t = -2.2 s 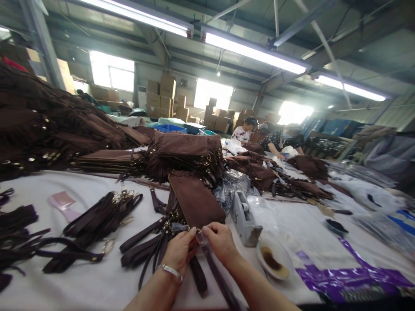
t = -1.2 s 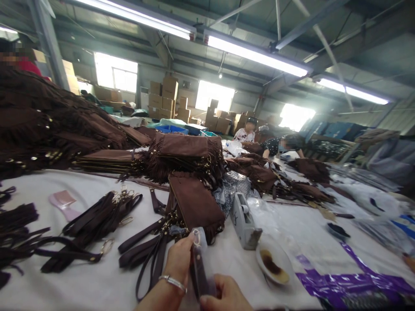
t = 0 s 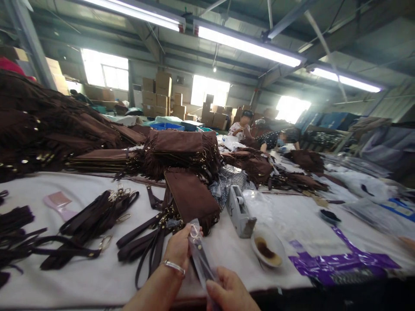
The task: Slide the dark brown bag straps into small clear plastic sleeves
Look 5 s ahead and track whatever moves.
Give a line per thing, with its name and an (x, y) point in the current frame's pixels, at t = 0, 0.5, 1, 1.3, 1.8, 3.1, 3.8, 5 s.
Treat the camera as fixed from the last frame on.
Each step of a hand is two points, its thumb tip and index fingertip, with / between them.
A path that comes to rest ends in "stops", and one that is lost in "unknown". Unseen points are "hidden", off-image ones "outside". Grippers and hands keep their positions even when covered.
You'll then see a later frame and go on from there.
dark brown strap with gold clasp: (203, 268) (206, 277) (205, 274) (203, 279) (181, 294) (154, 305) (171, 281) hidden
small clear plastic sleeve: (199, 251) (200, 249) (196, 250) (198, 251) (188, 247) (175, 256) (182, 245) hidden
left hand: (192, 225)/(198, 227) (196, 229)/(200, 234) (189, 226)/(193, 228) (196, 240)/(202, 247) (194, 244)/(193, 253) (183, 239)/(187, 253) (182, 246)/(184, 259) unknown
right hand: (207, 284)/(208, 289) (206, 268)/(207, 281) (202, 265)/(204, 276) (200, 266)/(199, 281) (194, 227)/(195, 242) (185, 243)/(185, 244) (195, 235)/(194, 241) (254, 205)/(254, 212)

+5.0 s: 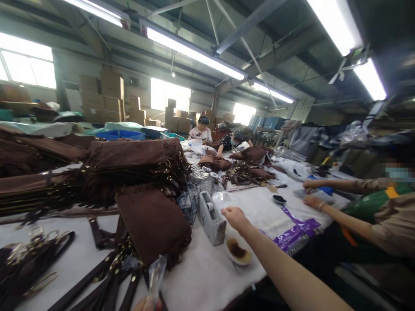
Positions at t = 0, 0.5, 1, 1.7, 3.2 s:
small clear plastic sleeve: hidden hidden (150, 282) (139, 304) outside
right hand: (222, 211)/(223, 219) (228, 226)/(226, 230) (233, 230)/(232, 236) (146, 308)/outside outside

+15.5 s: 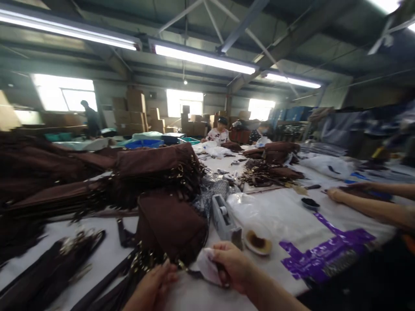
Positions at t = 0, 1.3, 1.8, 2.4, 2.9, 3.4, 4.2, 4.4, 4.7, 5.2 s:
short dark brown strap: hidden (160, 276) (159, 285) (170, 282) (163, 287) (155, 290) (152, 272) (150, 273) (154, 270) (154, 274)
small clear plastic sleeve: (209, 265) (178, 299) outside outside outside (157, 292) (153, 273) (152, 275) (154, 272) (154, 277)
left hand: (171, 264)/(173, 271) (173, 279)/(167, 282) (167, 273)/(166, 280) (173, 270)/(163, 287) (163, 279)/(165, 290) (155, 275)/(151, 285) (157, 265)/(153, 277) (154, 265)/(150, 282) (154, 265)/(157, 278) (155, 271)/(158, 277)
right hand: (208, 251)/(212, 262) (178, 280)/(180, 290) (181, 295)/(186, 304) (178, 298)/(183, 308) (171, 282)/(175, 295) (165, 288)/(166, 299) (162, 271)/(156, 272) (159, 267)/(158, 273) (163, 258)/(157, 262) (159, 266)/(162, 267)

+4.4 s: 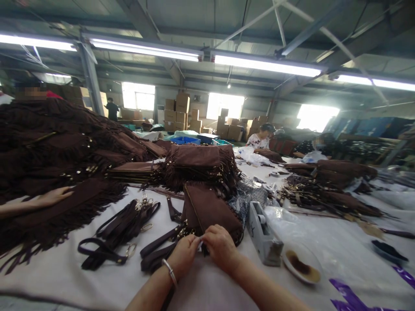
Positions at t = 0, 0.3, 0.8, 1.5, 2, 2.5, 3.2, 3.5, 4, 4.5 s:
left hand: (203, 237)/(198, 249) (202, 237)/(202, 248) (202, 242)/(203, 248) (205, 235)/(202, 248) (206, 241)/(201, 250) (208, 239)/(204, 250) (208, 240)/(204, 250) (205, 243)/(204, 253) (199, 247)/(202, 255) (195, 254)/(202, 255)
right hand: (205, 240)/(204, 245) (208, 235)/(203, 236) (204, 240)/(205, 242) (205, 242)/(208, 244) (257, 231)/(252, 223) (273, 232)/(275, 235) (282, 248)/(282, 255) (261, 263)/(262, 273) (204, 242)/(204, 252) (201, 243)/(204, 250)

